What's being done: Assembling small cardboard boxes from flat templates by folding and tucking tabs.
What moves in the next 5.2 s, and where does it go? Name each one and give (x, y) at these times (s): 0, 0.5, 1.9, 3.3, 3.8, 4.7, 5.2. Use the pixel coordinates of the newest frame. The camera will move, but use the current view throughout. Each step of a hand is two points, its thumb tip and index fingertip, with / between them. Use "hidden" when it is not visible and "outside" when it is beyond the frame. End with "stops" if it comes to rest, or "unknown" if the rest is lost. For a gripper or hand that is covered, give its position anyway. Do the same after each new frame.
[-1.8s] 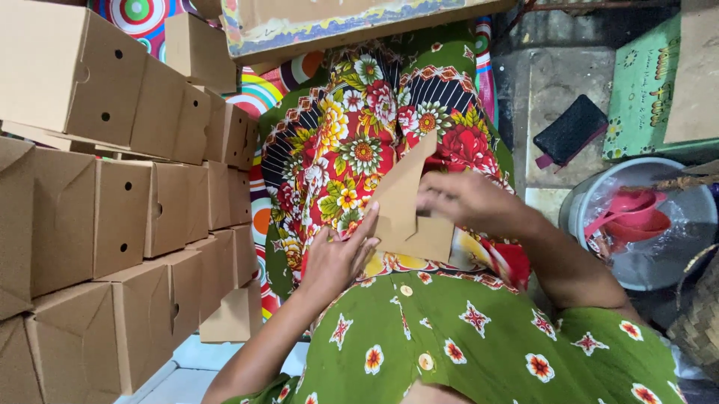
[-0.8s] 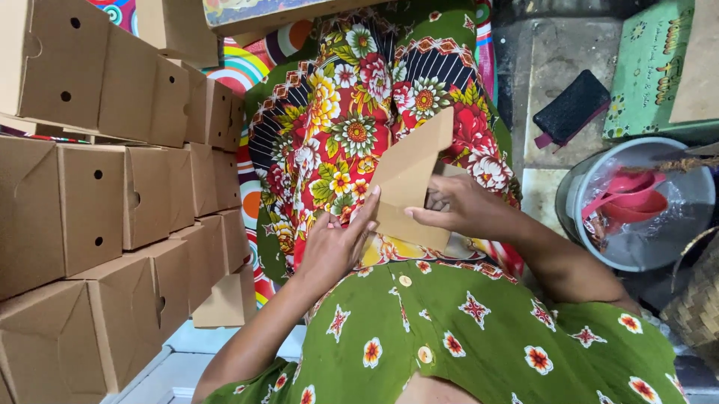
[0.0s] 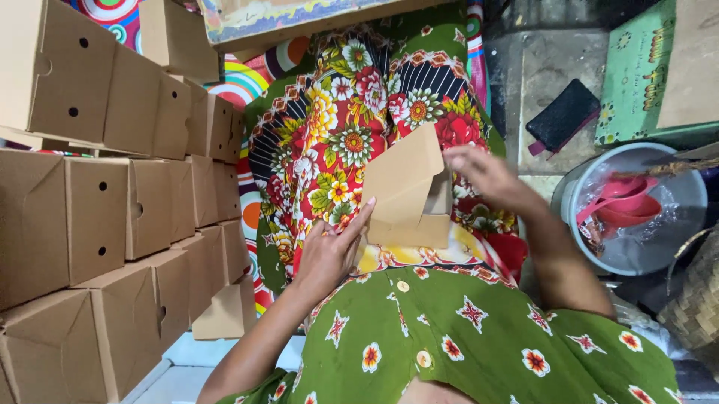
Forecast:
small brown cardboard box: (407, 196) (393, 217) (390, 210) (409, 217) (412, 219) (410, 212) (415, 211)
left hand: (365, 233)/(373, 200) (341, 214)/(348, 178) (348, 215)/(354, 206) (351, 217)/(371, 188) (366, 225)/(380, 192) (359, 216)/(378, 186) (357, 218)/(378, 186)
right hand: (455, 162)/(441, 153) (440, 224)/(424, 197) (448, 211)/(447, 200) (483, 229)/(456, 190) (431, 202)/(399, 181) (409, 203)/(395, 172) (410, 200)/(373, 172)

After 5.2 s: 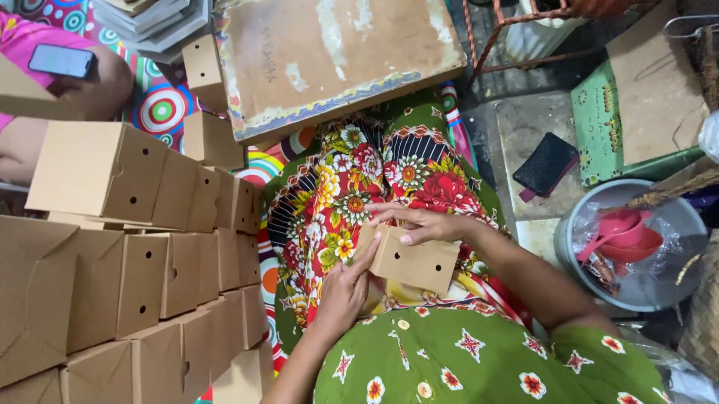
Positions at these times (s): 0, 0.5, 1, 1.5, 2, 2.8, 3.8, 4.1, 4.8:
small brown cardboard box: (410, 256) (381, 252) (376, 254) (381, 255) (371, 171) hidden hidden hidden hidden
left hand: (361, 269)/(376, 238) (341, 267)/(360, 241) (337, 267)/(358, 241) (328, 273)/(345, 244) (322, 292)/(329, 250) (345, 287)/(347, 254) (372, 258)/(391, 253) stops
right hand: (400, 245)/(369, 226) (383, 266)/(371, 215) (392, 275)/(372, 214) (398, 233)/(403, 212) (410, 184)/(401, 146) (93, 185)/(111, 107) (379, 208)/(371, 195) (382, 206)/(373, 193) (385, 203)/(378, 188)

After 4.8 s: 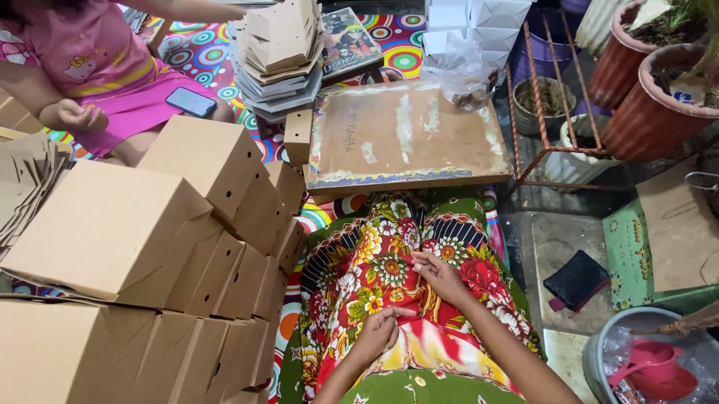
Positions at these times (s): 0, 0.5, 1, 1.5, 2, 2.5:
left hand: (395, 313)/(414, 317) (396, 314)/(414, 319) (417, 315)/(432, 321) (413, 307)/(431, 311) stops
right hand: (416, 268)/(411, 253) (402, 236)/(396, 226) (381, 256)/(379, 232) (401, 256)/(396, 239) (401, 255)/(396, 239) (401, 233)/(394, 224)

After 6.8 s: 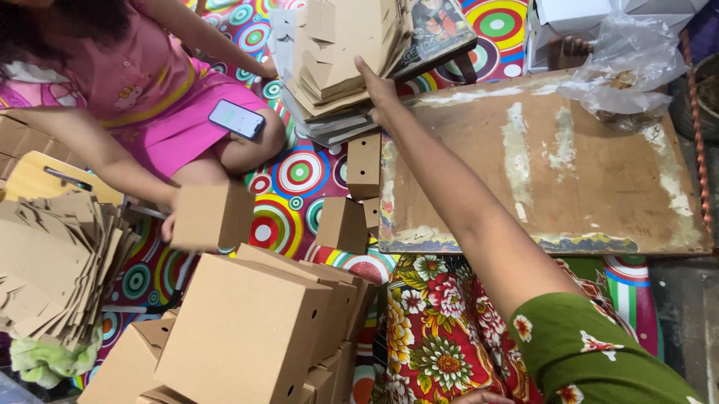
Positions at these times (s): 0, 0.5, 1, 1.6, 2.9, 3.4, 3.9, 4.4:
stack of flat brown cardboard templates: (343, 54) (328, 5) (506, 93) (571, 204) outside stops
brown cardboard box template: hidden hidden hidden (537, 191) outside outside outside outside
right hand: (354, 61)/(377, 78) (373, 14)/outside (631, 35)/(607, 28) (687, 173)/(673, 150) outside outside outside outside

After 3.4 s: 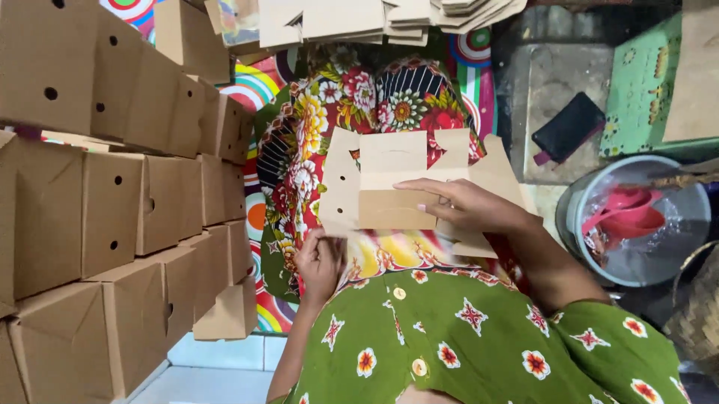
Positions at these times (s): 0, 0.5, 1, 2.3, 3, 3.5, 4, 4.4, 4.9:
brown cardboard box template: (418, 189) (431, 191) (444, 189) (422, 155) (396, 182) (400, 181) (406, 219) (428, 208) (428, 209)
left hand: (334, 234)/(339, 230) (343, 230)/(345, 219) (373, 222)/(378, 204) (377, 214)/(380, 191) (309, 235)/(272, 212) (353, 241)/(321, 205) (357, 231)/(325, 194) (419, 235)/(399, 178) (427, 242)/(425, 186)
right hand: (422, 206)/(397, 185) (425, 218)/(399, 198) (419, 218)/(396, 204) (404, 207)/(386, 189) (458, 188)/(433, 200) (398, 265)/(393, 246) (506, 256)/(495, 257) (479, 264)/(490, 235) (491, 224)/(505, 208)

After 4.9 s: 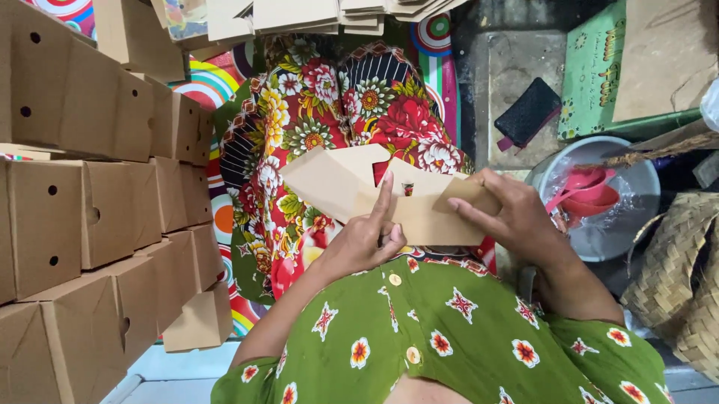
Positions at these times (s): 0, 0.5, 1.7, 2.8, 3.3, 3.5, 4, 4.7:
brown cardboard box template: (393, 200) (393, 196) (349, 215) (340, 203) (339, 205) (333, 204) (329, 206) (326, 191)
left hand: (395, 232)/(388, 176) (397, 236)/(397, 189) (371, 236)/(361, 174) (332, 233)/(302, 181) (310, 244)/(257, 202) (279, 240)/(236, 195) (302, 238)/(302, 231) (344, 236)/(347, 226)
right hand: (455, 209)/(468, 193) (452, 240)/(453, 234) (427, 211)/(427, 203) (392, 195)/(376, 177) (389, 198)/(374, 186) (388, 199)/(374, 189) (381, 201)/(372, 190) (363, 226)/(345, 209)

